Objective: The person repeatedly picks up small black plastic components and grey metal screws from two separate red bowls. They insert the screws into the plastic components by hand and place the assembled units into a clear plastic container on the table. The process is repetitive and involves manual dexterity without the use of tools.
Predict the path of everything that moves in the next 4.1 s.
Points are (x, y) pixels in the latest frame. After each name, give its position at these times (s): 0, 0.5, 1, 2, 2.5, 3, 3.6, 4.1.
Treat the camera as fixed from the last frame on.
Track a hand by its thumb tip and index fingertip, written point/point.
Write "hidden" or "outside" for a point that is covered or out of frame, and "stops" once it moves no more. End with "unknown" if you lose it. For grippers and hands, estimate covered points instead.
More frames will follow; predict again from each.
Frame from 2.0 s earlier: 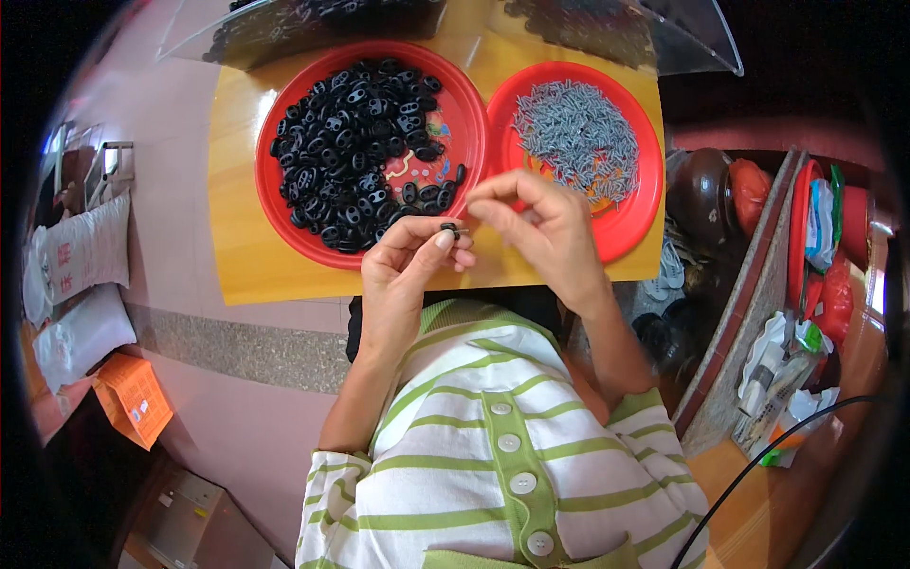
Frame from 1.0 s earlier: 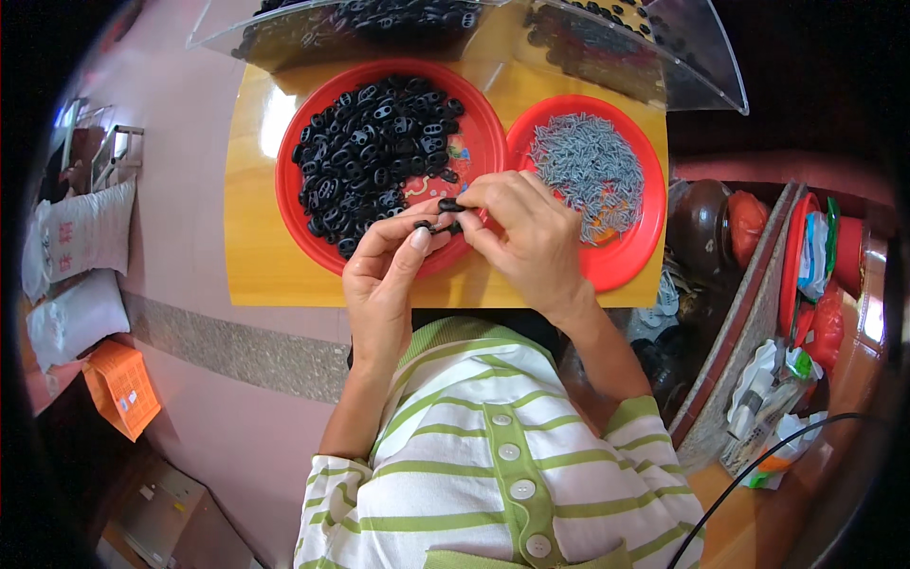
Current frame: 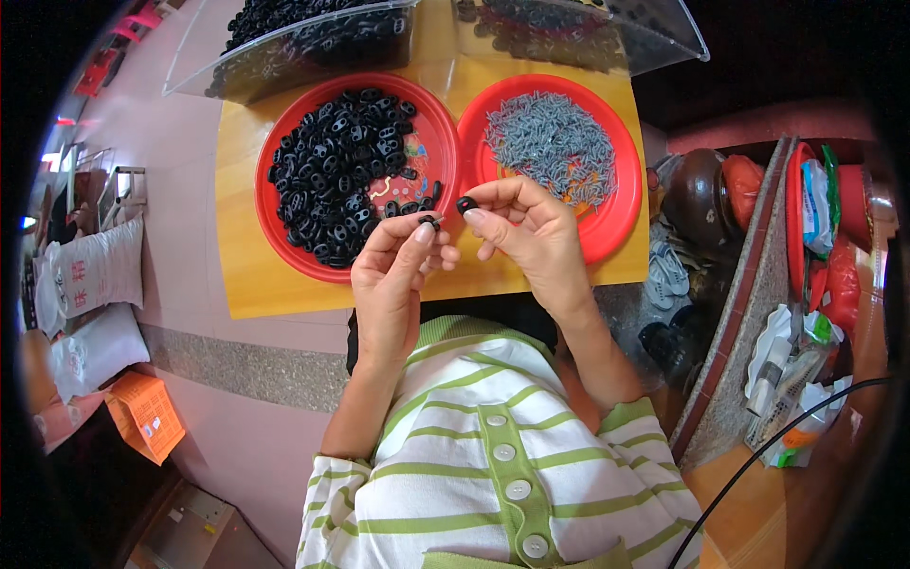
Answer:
small black plastic insert: (428, 222) (432, 220) (433, 224) (439, 217) (439, 216) (447, 216) (460, 251) (448, 240)
black oval plastic shell: (466, 206) (455, 210) (455, 214) (451, 211) (445, 216) (454, 216) (466, 251) (453, 240)
left hand: (420, 232)/(430, 220) (427, 230)/(434, 219) (431, 233)/(436, 222) (433, 226)/(441, 216) (429, 224)/(440, 224) (427, 223)/(435, 203) (457, 261)/(452, 240) (446, 252)/(436, 225)
right hand: (477, 215)/(472, 199) (471, 220)/(463, 200) (471, 221)/(463, 204) (468, 220)/(460, 206) (458, 229)/(454, 206) (459, 236)/(464, 208) (470, 265)/(469, 241) (456, 254)/(455, 231)

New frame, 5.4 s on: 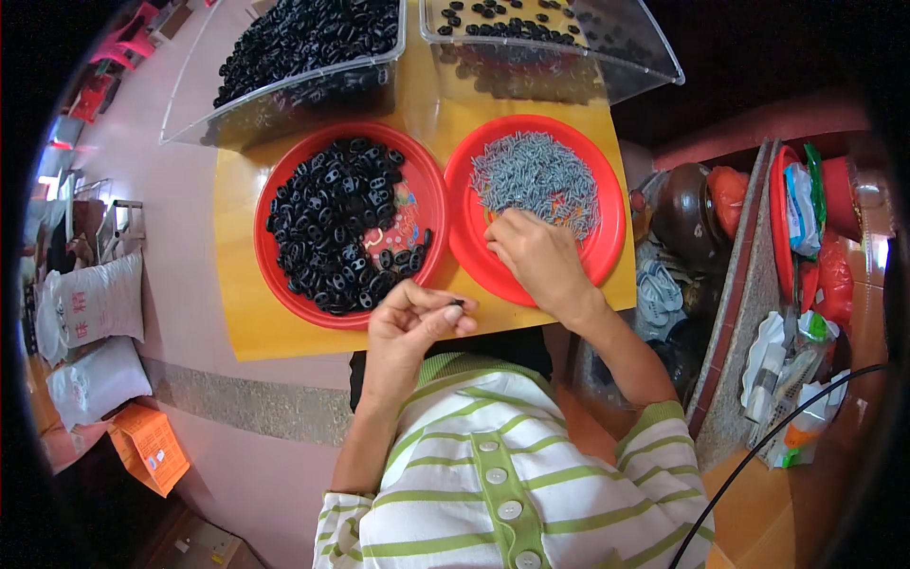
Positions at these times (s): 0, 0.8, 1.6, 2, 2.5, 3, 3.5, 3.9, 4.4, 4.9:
small black plastic insert: (456, 304) (443, 291) (438, 289) (437, 289) (437, 284) (429, 291) (414, 285) (412, 283) (414, 281) (405, 272)
black oval plastic shell: hidden hidden hidden hidden hidden hidden hidden hidden (415, 243) (437, 262)
small grey metal screw: hidden hidden hidden hidden (446, 289) (439, 291) (426, 285) (422, 284) (425, 282) (416, 268)
left hand: (450, 310)/(442, 308) (440, 297)/(442, 273) (428, 295)/(444, 285) (430, 296)/(443, 288) (428, 287)/(445, 287) (421, 294)/(434, 293) (408, 291)/(421, 289) (408, 289)/(420, 285) (409, 288)/(422, 285) (401, 280)/(413, 274)
right hand: (495, 244)/(501, 239) (469, 297)/(474, 287) (462, 290)/(464, 281) (459, 291)/(460, 285) (457, 290)/(459, 281) (449, 297)/(448, 283) (434, 237)/(438, 223) (427, 240)/(429, 227) (427, 242)/(426, 233) (446, 260)/(433, 246)

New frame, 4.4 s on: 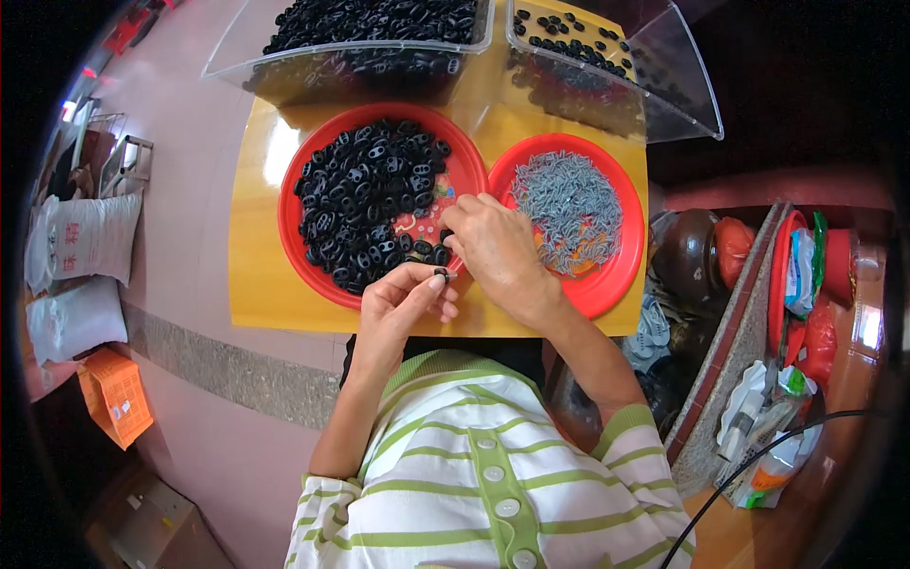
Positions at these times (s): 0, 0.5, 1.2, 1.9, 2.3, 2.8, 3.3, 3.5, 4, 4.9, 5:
small black plastic insert: (441, 273) (437, 262) (449, 265) (453, 263) (454, 263) (457, 265) (460, 265) (461, 267) (468, 265) (476, 271) (475, 276)
black oval plastic shell: (445, 236) (471, 259) (480, 262) (482, 261) (480, 266) (479, 267) (474, 267) (474, 266) (472, 266) (481, 272) (480, 277)
small grey metal screw: (452, 276) (449, 261) (461, 266) (465, 263) (465, 264) (467, 267) hidden hidden hidden hidden hidden
left hand: (435, 279)/(448, 279) (432, 270)/(444, 266) (444, 272)/(456, 270) (448, 269)/(460, 267) (448, 269)/(457, 268) (452, 272)/(461, 269) (453, 273)/(459, 267) (457, 276)/(460, 272) (462, 275)/(470, 272) (467, 282)/(466, 252) (468, 288)/(466, 263)
right hand: (458, 237)/(458, 229) (481, 258)/(470, 242) (494, 266)/(485, 250) (495, 265)/(488, 246) (494, 269)/(484, 250) (491, 271)/(482, 252) (487, 272)/(481, 253) (488, 270)/(481, 256) (483, 273)/(480, 260) (485, 291)/(488, 263) (484, 295)/(486, 268)

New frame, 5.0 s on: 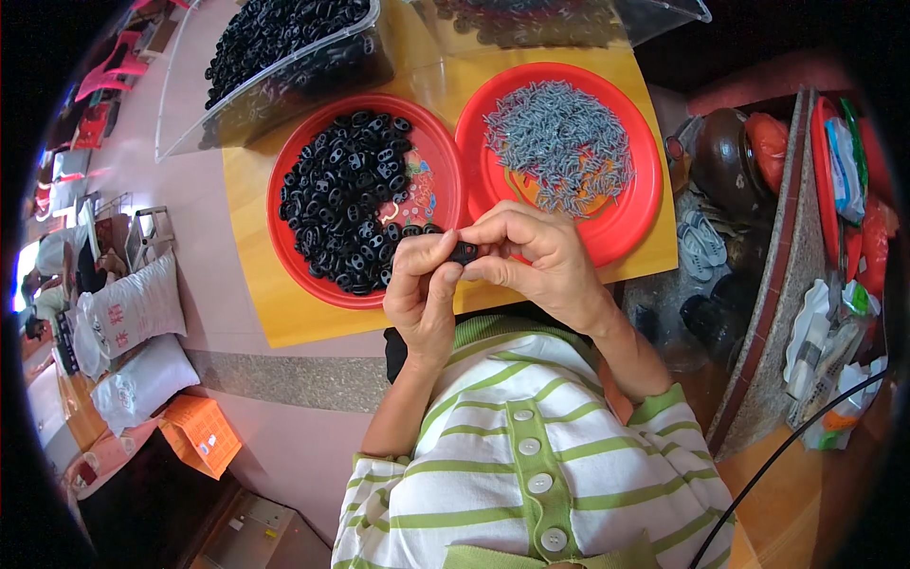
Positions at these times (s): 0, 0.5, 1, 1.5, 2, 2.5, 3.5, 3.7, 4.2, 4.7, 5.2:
small black plastic insert: hidden hidden hidden hidden (433, 250) (464, 266) (448, 258) (453, 258) (446, 261) stops
small grey metal screw: hidden hidden hidden hidden hidden hidden (505, 218) (471, 245) (453, 257) stops
left hand: (459, 266)/(448, 240) (447, 276)/(439, 257) (398, 210)/(391, 198) (406, 202)/(401, 194) (422, 250)/(428, 244) (453, 267)/(456, 262) (439, 261)/(450, 246) (441, 264)/(457, 246) (434, 268)/(452, 252) stops
right hand: (472, 272)/(469, 241) (462, 279)/(459, 259) outside (547, 192)/(549, 185) (539, 193)/(534, 179) (533, 216)/(533, 207) (518, 225)/(515, 211) (487, 245)/(483, 230) (468, 253)/(463, 246) (467, 259)/(463, 249) (464, 259)/(458, 250)

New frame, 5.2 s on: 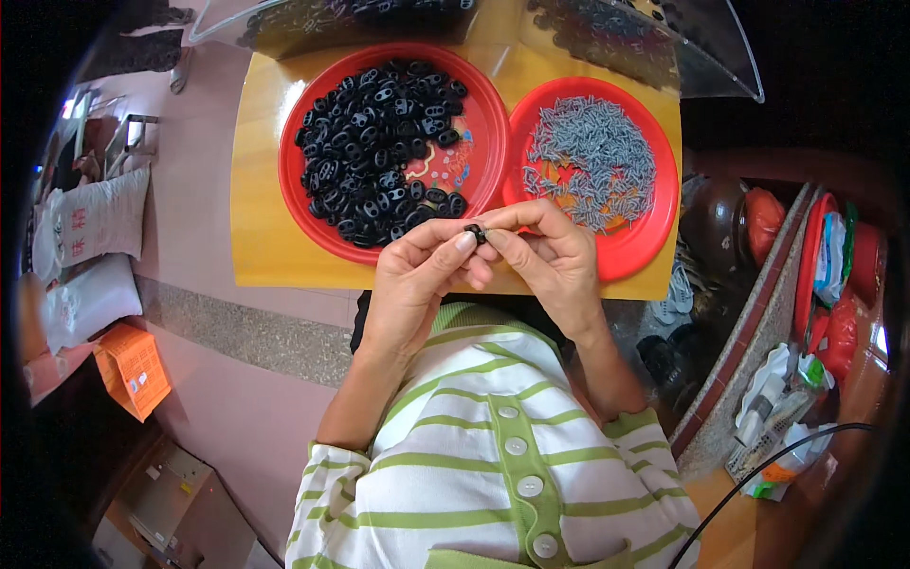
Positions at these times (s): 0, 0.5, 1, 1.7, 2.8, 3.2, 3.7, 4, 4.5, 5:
small black plastic insert: (473, 233) (465, 240) (442, 241) (434, 231) (454, 222) (454, 206) (435, 205) (465, 201) (443, 203) (455, 196)
black oval plastic shell: hidden hidden hidden (440, 184) (475, 215) (468, 203) (467, 189) (489, 186) (453, 200) (461, 196)
small grey metal screw: hidden (476, 245) (454, 241) (446, 231) hidden hidden hidden hidden hidden hidden
left hand: (462, 237)/(478, 229) (456, 243)/(468, 238) (432, 240)/(446, 236) (422, 233)/(436, 226) (444, 225)/(455, 217) (440, 216)/(454, 209) (427, 212)/(442, 203) (441, 207)/(456, 195) (433, 213)/(448, 205) (437, 201)/(452, 203)
right hand: (497, 235)/(491, 224) (488, 244)/(490, 233) (474, 222)/(475, 207) (451, 192)/(449, 176) (493, 228)/(486, 198) (487, 217)/(479, 190) (478, 200)/(472, 172) (491, 193)/(484, 172) (472, 214)/(462, 190) (476, 208)/(469, 180)

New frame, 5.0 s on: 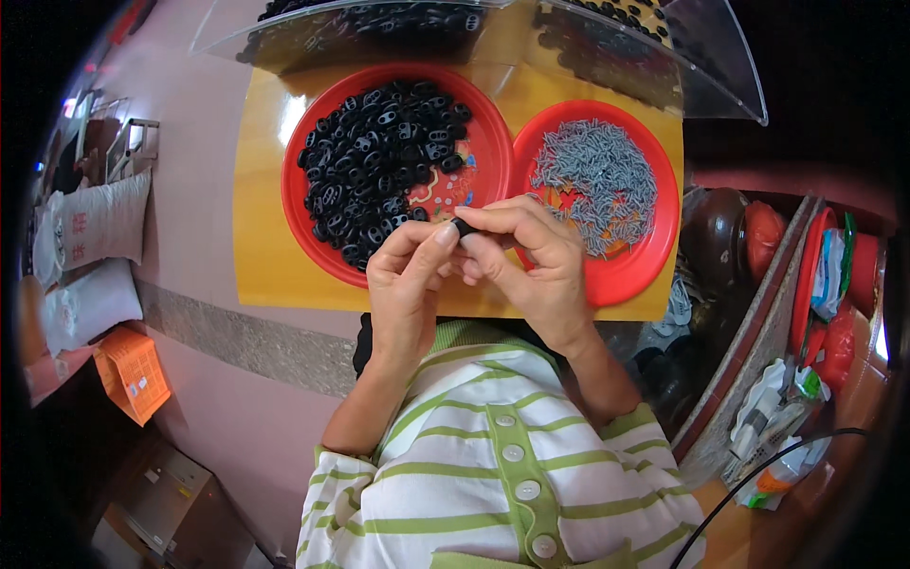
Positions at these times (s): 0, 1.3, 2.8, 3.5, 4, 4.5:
small black plastic insert: (459, 228) (487, 332) hidden hidden hidden hidden
black oval plastic shell: (465, 228) (492, 333) hidden hidden hidden hidden
left hand: (441, 232)/(456, 234) (476, 337)/(475, 323) (457, 251)/(460, 237) (460, 266)/(463, 244) (427, 215)/(430, 189) (389, 217)/(387, 198)
right hand: (479, 240)/(473, 212) (487, 348)/(494, 318) (551, 236)/(558, 233) (565, 247)/(569, 237) (559, 271)/(562, 263) (560, 279)/(562, 268)

